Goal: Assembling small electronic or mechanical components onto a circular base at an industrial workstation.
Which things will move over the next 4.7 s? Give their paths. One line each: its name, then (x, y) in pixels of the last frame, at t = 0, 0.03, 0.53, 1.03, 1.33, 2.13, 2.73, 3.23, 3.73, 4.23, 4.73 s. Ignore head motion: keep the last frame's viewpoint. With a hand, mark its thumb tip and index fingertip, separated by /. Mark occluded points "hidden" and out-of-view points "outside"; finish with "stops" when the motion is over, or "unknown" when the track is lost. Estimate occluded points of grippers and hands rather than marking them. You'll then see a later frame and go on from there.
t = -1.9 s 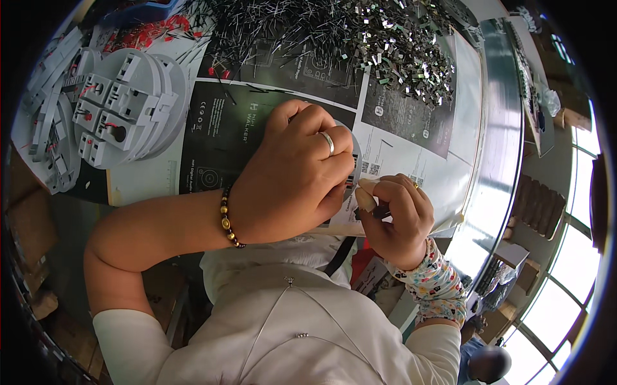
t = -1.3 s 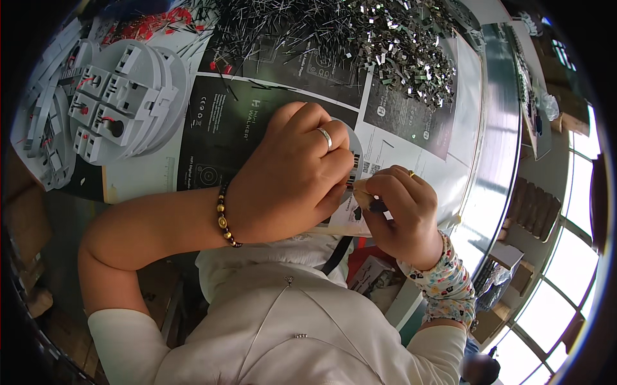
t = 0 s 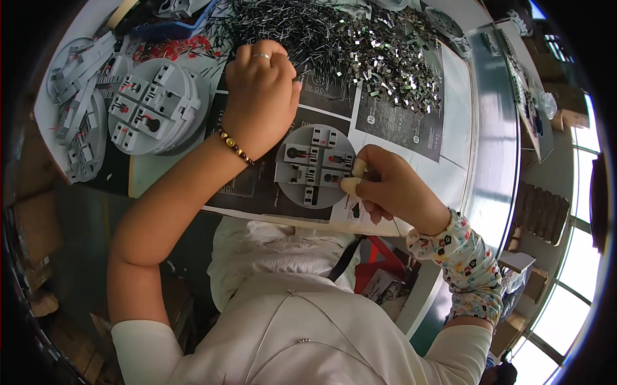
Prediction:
small purple-handled screwdriver: (384, 200) (384, 199) (356, 84) (399, 179) (394, 188) (368, 180) (364, 179) (362, 180) (368, 168) (358, 193) hidden
thin black pin: hidden hidden (309, 96) (330, 150) (332, 155) (337, 169) (334, 172) (333, 182) hidden hidden hidden
left hand: (293, 80)/(289, 78) (290, 79)/(287, 76) (291, 105)/(298, 97) (306, 158)/(320, 155) (314, 171)/(327, 171) (318, 175)/(326, 175) (316, 173)/(326, 170) (319, 176)/(324, 172) (324, 173)/(326, 172) (322, 177)/(327, 175) (317, 195)/(326, 183)
right hand: (353, 189)/(359, 182) (352, 190)/(358, 184) (344, 75)/(340, 68) (391, 176)/(389, 167) (379, 185)/(377, 175) (351, 189)/(346, 182) (348, 186)/(343, 183) (346, 187)/(342, 184) (350, 174)/(347, 176) (354, 193)/(350, 184) (351, 193)/(344, 184)

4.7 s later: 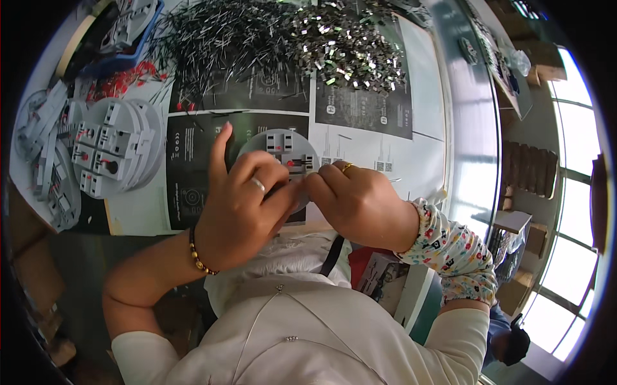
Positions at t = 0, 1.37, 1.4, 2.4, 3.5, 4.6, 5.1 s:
round gray plastic socket base: (280, 168) (282, 173) (282, 173) (284, 171) (481, 250) hidden hidden
round gray plastic socket base: (104, 148) (104, 148) (104, 148) (104, 148) (105, 139) (273, 158) (277, 157)
small purple-handled screwdriver: hidden (335, 177) (335, 177) (326, 192) hidden (363, 117) (363, 89)
left hand: (289, 199)/(296, 186) (290, 209)/(304, 187) (290, 210)/(305, 186) (291, 206)/(307, 185) (108, 171)/(93, 172) (272, 192)/(303, 166) (288, 178)/(303, 172)
right hand: (324, 191)/(315, 183) (386, 132)/(362, 171) (390, 132)/(366, 171) (333, 203)/(346, 204) (490, 244)/(494, 236) (353, 106)/(343, 94) (354, 89)/(345, 79)

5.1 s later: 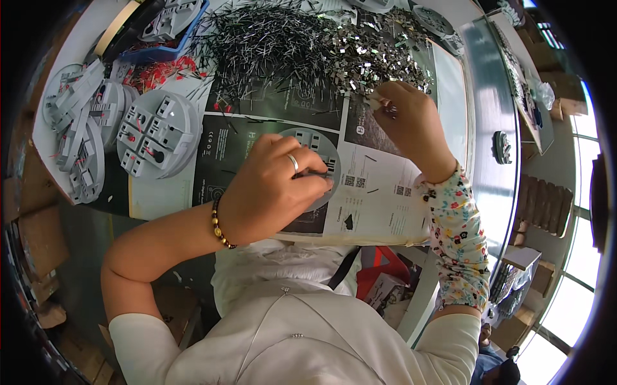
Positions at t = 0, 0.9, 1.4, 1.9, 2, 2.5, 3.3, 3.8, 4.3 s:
round gray plastic socket base: (303, 168) (302, 172) (298, 177) (306, 176) (305, 175) (304, 176) (302, 175) (298, 179) (303, 187)
small purple-handled screwdriver: (390, 112) (396, 138) (392, 222) (378, 235) (385, 217) (369, 224) (369, 223) (343, 214) (357, 198)
left hand: (311, 190)/(325, 185) (317, 189)/(320, 185) (331, 193)/(337, 174) (317, 193)/(320, 188) (315, 194)/(318, 190) (314, 190)/(314, 189) (313, 193)/(314, 191) (315, 195)/(320, 191) (321, 133)/(320, 129)
right hand: (382, 111)/(375, 100) (388, 135)/(380, 124) (353, 168)/(353, 160) (349, 213)/(347, 202) (345, 216)/(339, 209) (343, 204)/(346, 198) (347, 204)/(345, 199) (354, 211)/(342, 204) (346, 203)/(342, 191)

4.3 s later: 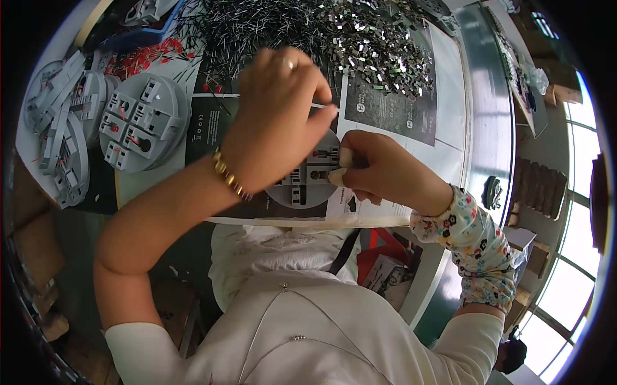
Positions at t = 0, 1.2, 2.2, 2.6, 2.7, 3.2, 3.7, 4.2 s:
small purple-handled screwdriver: (359, 178) (396, 121) (366, 170) (360, 165) (361, 163) (367, 168) (338, 192) (349, 190)
left hand: (318, 111)/(317, 106) (307, 174)/(316, 165) (301, 175)/(313, 172) (309, 176)/(319, 173) (311, 175)/(320, 172) (316, 174)/(321, 172) (317, 175)/(323, 170) (309, 203)/(321, 182)
right hand: (346, 184)/(342, 172) (387, 123)/(382, 113) (351, 181)/(339, 171) (346, 175)/(336, 170) (347, 172)/(337, 168) (347, 174)/(345, 174) (348, 181)/(340, 178) (334, 183)/(339, 174)

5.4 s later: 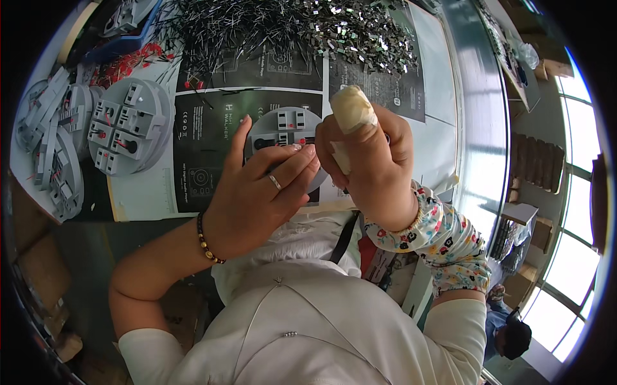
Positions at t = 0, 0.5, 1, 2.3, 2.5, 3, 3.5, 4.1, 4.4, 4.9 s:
round gray plastic socket base: (287, 152) (288, 153) (287, 153) (496, 182) (481, 170) (510, 207) stops
round gray plastic socket base: hidden hidden hidden (455, 197) (380, 160) (305, 148) stops
small purple-handled screwdriver: (335, 161) (336, 164) (336, 166) hidden hidden hidden (399, 92) (429, 180) (413, 174) (384, 131)
left hand: (297, 194)/(316, 166) (299, 194)/(316, 162) (295, 198)/(315, 162) (442, 186)/(459, 151) (345, 183)/(366, 129) (263, 172)/(272, 122) (344, 102)/(346, 92) (330, 172)/(336, 172) (317, 165)/(326, 168) (322, 121)/(327, 108)
right hand: (348, 102)/(331, 149) (354, 107)/(331, 145) (366, 154)/(346, 180) (474, 186)/(476, 166) (473, 177)/(472, 162) (359, 75)/(338, 57) (349, 86)/(346, 69) (362, 180)/(361, 167) (345, 175)/(345, 162) (339, 128)/(332, 112)

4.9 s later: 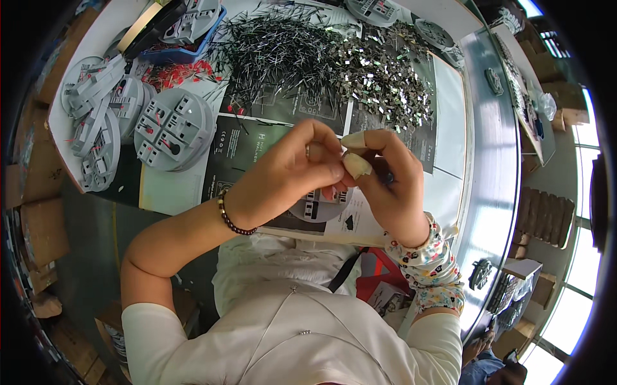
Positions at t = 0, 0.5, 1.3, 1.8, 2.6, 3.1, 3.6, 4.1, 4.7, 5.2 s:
small purple-handled screwdriver: (388, 177) (387, 189) (401, 215) (383, 261) (348, 251) (371, 217) (367, 237) (360, 231) (344, 225) (356, 210)
left hand: (336, 162)/(342, 151) (327, 181)/(335, 155) (338, 196)/(342, 189) (346, 221)/(341, 224) (323, 200)/(324, 200) (324, 199)/(322, 200) (327, 199)/(326, 199) (327, 201)/(326, 201) (324, 200)/(328, 198) (309, 161)/(311, 158)
right hand: (350, 170)/(346, 156) (364, 184)/(355, 170) (368, 214)/(371, 204) (361, 223)/(364, 217) (341, 235)/(340, 227) (352, 217)/(352, 205) (349, 216)/(348, 206) (355, 214)/(349, 207) (352, 212)/(344, 203) (351, 209)/(349, 197)

